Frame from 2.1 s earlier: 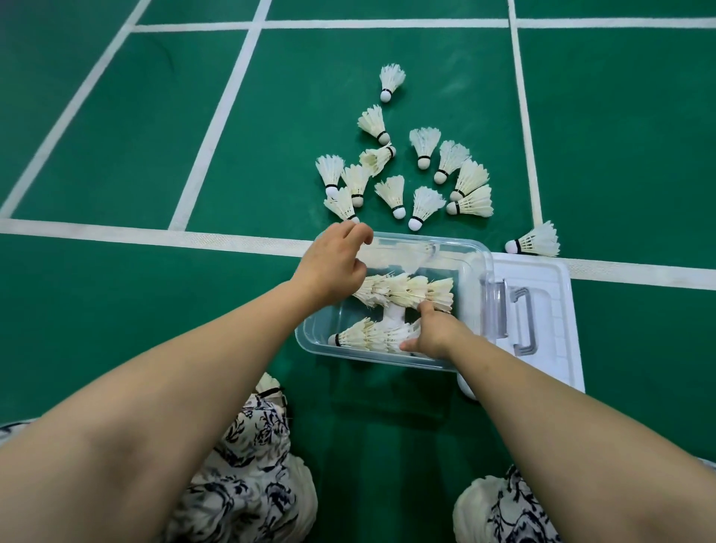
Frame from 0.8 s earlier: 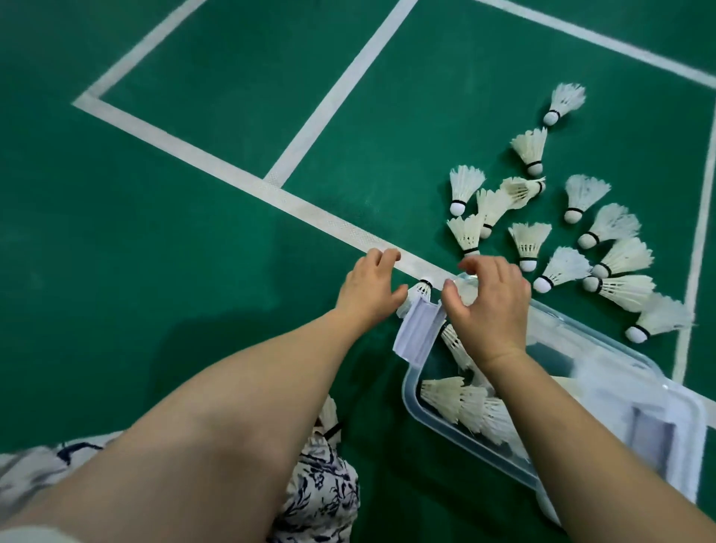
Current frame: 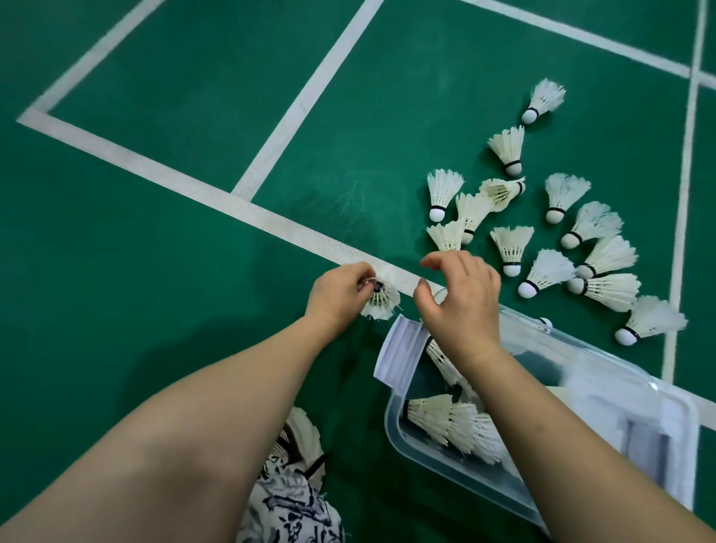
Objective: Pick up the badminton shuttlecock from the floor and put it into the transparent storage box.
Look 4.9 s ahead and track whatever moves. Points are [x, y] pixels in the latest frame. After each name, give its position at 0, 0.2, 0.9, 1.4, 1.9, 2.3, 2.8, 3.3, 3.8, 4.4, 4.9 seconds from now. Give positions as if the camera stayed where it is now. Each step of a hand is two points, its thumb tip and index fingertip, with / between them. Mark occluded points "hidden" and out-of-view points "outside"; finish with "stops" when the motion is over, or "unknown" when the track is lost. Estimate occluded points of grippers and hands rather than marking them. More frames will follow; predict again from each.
white feather shuttlecock: [380, 299] [418, 261] outside [601, 430] [530, 420] [512, 443] [535, 448] stops
white feather shuttlecock: [511, 247] [511, 247] [511, 247] [511, 247] [511, 247] [511, 247] [511, 247] [511, 247] [511, 247] [500, 257] [491, 265]
left hand: [370, 275]/[369, 273] [407, 241]/[403, 240] outside/[693, 377] [535, 385]/[540, 384] [524, 360]/[538, 364] [523, 351]/[536, 356] [498, 297]/[511, 299] [497, 266]/[510, 213] [496, 246]/[489, 180] [496, 237]/[487, 169] [490, 236]/[474, 170]
right hand: [423, 278]/[421, 266] [425, 291]/[430, 262] [692, 402]/outside [584, 438]/[599, 389] [532, 440]/[547, 384] [516, 470]/[526, 412] [529, 429]/[537, 423] [551, 314]/[547, 286] [518, 281]/[560, 223] [464, 248]/[485, 192] [459, 247]/[479, 219]

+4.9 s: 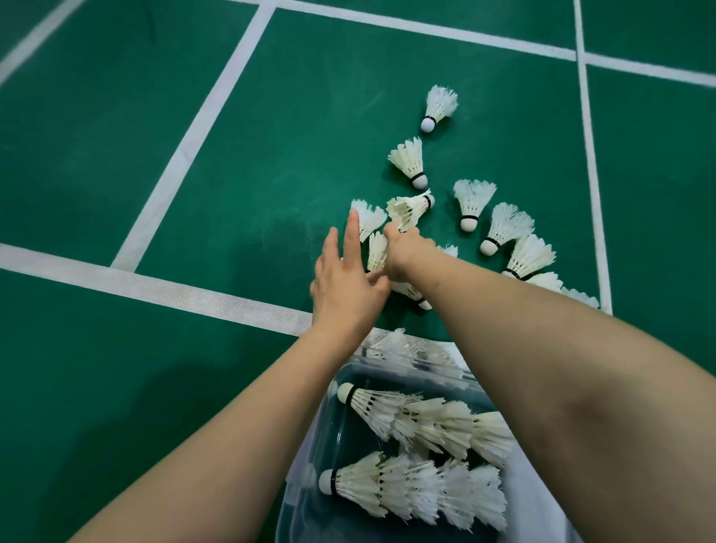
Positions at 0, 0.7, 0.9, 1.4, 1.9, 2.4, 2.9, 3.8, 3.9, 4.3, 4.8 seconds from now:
white feather shuttlecock: [378, 252] [399, 256] [413, 257] [454, 234] [525, 388] [450, 475] [481, 470] [498, 470] stops
white feather shuttlecock: [446, 254] [437, 293] [440, 297] [464, 283] [521, 400] [529, 434] [504, 405] [495, 426] [491, 447] [470, 494] [428, 463]
white feather shuttlecock: [408, 291] [430, 316] stops
left hand: [385, 270]/[349, 204] [379, 268]/[348, 204] [381, 273]/[352, 206] [434, 290]/[405, 209] [548, 442]/[589, 301] [486, 476]/[446, 422] [479, 453]/[464, 451] [446, 418]/[464, 413] [474, 439]/[492, 404] [481, 511]/[479, 448] [421, 463]/[412, 477]
right hand: [371, 278]/[390, 243] [411, 272]/[421, 268] [429, 274]/[433, 273] [469, 253]/[476, 245] [542, 418]/[538, 404] [548, 469]/[545, 432] [526, 409]/[522, 372] [502, 414]/[502, 388] [491, 437]/[508, 416] [453, 497]/[487, 485] [468, 462]/[484, 402]

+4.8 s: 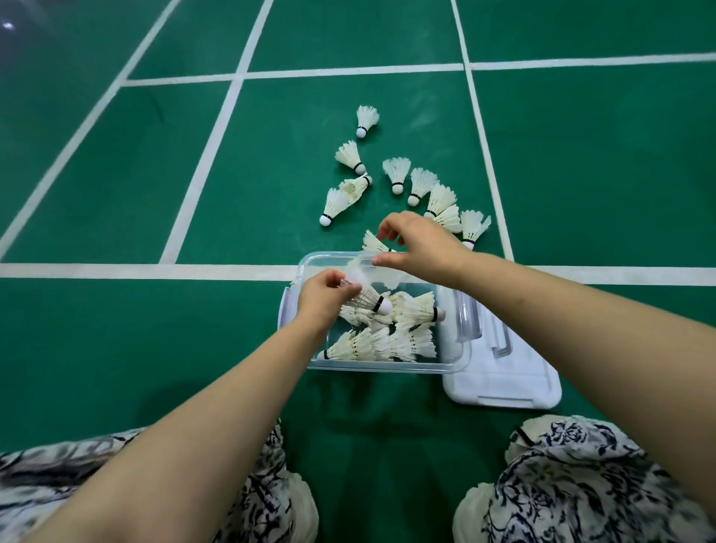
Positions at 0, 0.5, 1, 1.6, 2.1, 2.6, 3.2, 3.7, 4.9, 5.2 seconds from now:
white feather shuttlecock: [369, 298] [384, 309] [400, 309] stops
white feather shuttlecock: [440, 200] [440, 200] [440, 200] [440, 200] [440, 200] [430, 205] [434, 193] [401, 226] [368, 309] [382, 309]
white feather shuttlecock: [447, 219] [447, 219] [447, 219] [447, 219] [447, 219] [447, 219] [441, 209] [427, 248] [407, 272] [408, 275]
left hand: [359, 289]/[350, 286] [377, 304]/[370, 301] [394, 295]/[389, 303] [378, 221]/[387, 226] [368, 210]/[377, 214] [370, 209]/[376, 217] [376, 219]/[385, 226] [389, 217]/[382, 195] [353, 313]/[355, 316] [372, 311]/[371, 315]
right hand: [368, 259]/[378, 238] [405, 244]/[411, 240] [441, 226]/[445, 217] [436, 209]/[468, 180] [427, 209]/[457, 187] [428, 194]/[444, 200] [432, 179]/[448, 186] [390, 228]/[403, 210] [375, 250]/[389, 226] [378, 249]/[391, 232]

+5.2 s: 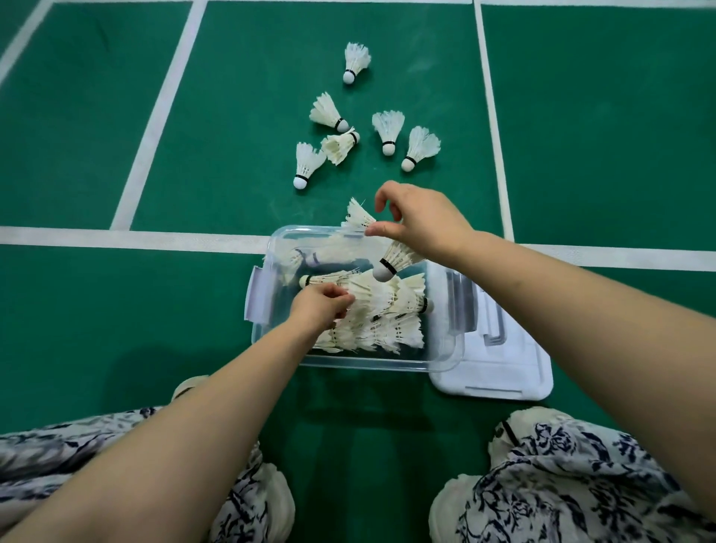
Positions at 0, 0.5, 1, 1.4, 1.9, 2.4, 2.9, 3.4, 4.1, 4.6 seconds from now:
white feather shuttlecock: [395, 260] [369, 281] [365, 318] [332, 275] [318, 271] [314, 280] [331, 301] [342, 303] stops
white feather shuttlecock: hidden hidden hidden [429, 285] [420, 278] [417, 271] [427, 279] [425, 280] [393, 293] [375, 299]
left hand: [354, 295]/[352, 300] [383, 254]/[376, 226] [376, 305]/[378, 275] [325, 272]/[314, 280] [310, 274]/[304, 285] [296, 276]/[294, 281] [313, 300]/[316, 313] [328, 297]/[334, 305] [362, 229]/[364, 220] [386, 296]/[373, 254]
right hand: [361, 227]/[378, 207] [338, 223]/[349, 223] [329, 237]/[354, 250] [348, 217]/[376, 238] [360, 211]/[381, 223] [367, 199]/[382, 213] [372, 208]/[387, 221] [374, 213]/[388, 227] [344, 203]/[355, 230] [318, 226]/[335, 239]

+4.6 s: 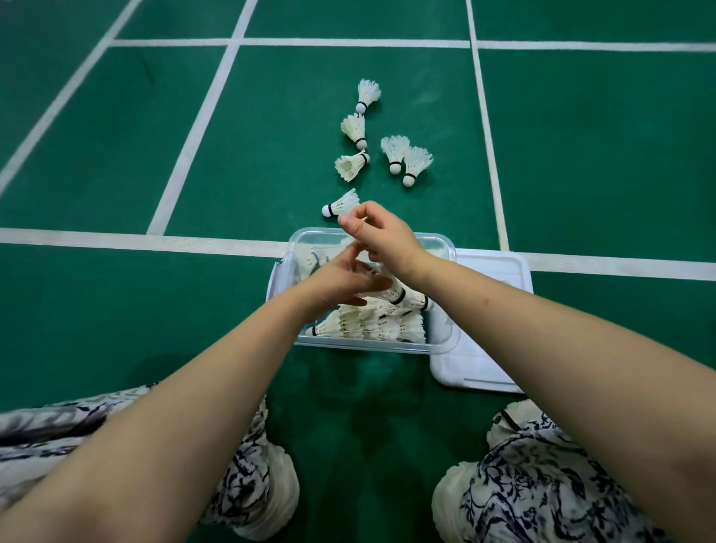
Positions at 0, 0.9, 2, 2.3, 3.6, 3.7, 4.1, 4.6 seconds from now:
white feather shuttlecock: [383, 287] [323, 272] [327, 300] stops
white feather shuttlecock: [307, 258] [307, 258] [307, 258] hidden hidden hidden hidden [335, 246]
left hand: [392, 282]/[381, 248] [327, 273]/[312, 256] [331, 296]/[332, 293] [345, 285]/[317, 247] [320, 164]/[326, 128] [313, 177]/[318, 142] [311, 255]/[321, 238] [334, 249]/[347, 232]
right hand: [337, 218]/[350, 229] [355, 213]/[360, 223] [368, 224]/[371, 237] [359, 236]/[370, 232] [370, 201]/[369, 148] [367, 210]/[369, 161] [354, 230]/[353, 190] [348, 225]/[352, 183]

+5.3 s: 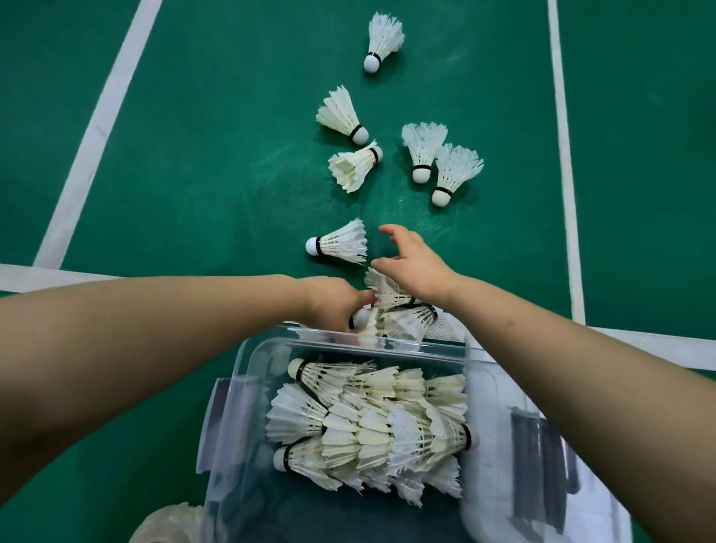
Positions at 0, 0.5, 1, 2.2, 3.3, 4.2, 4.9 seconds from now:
white feather shuttlecock: [387, 290] [398, 288] [409, 251] [375, 497] [452, 434] hidden [457, 449]
white feather shuttlecock: [357, 319] [354, 301] [352, 256] [261, 447] [246, 376] [251, 356] [270, 374]
white feather shuttlecock: [375, 326] [380, 318] [382, 269] [312, 485] [292, 411] [364, 412] [336, 402]
white feather shuttlecock: hidden [319, 322] [327, 298] [208, 503] [210, 438] [211, 423] [233, 438]
left hand: [358, 336]/[367, 302] [357, 320]/[357, 304] [374, 276]/[388, 230] [295, 483]/[351, 385] [277, 401]/[303, 336] [289, 365]/[296, 311] [312, 388]/[317, 327]
right hand: [372, 259]/[378, 224] [378, 254]/[382, 236] [374, 229]/[388, 215] [358, 392]/[384, 411] [342, 376]/[350, 387] [387, 391]/[393, 425] [348, 397]/[355, 410]

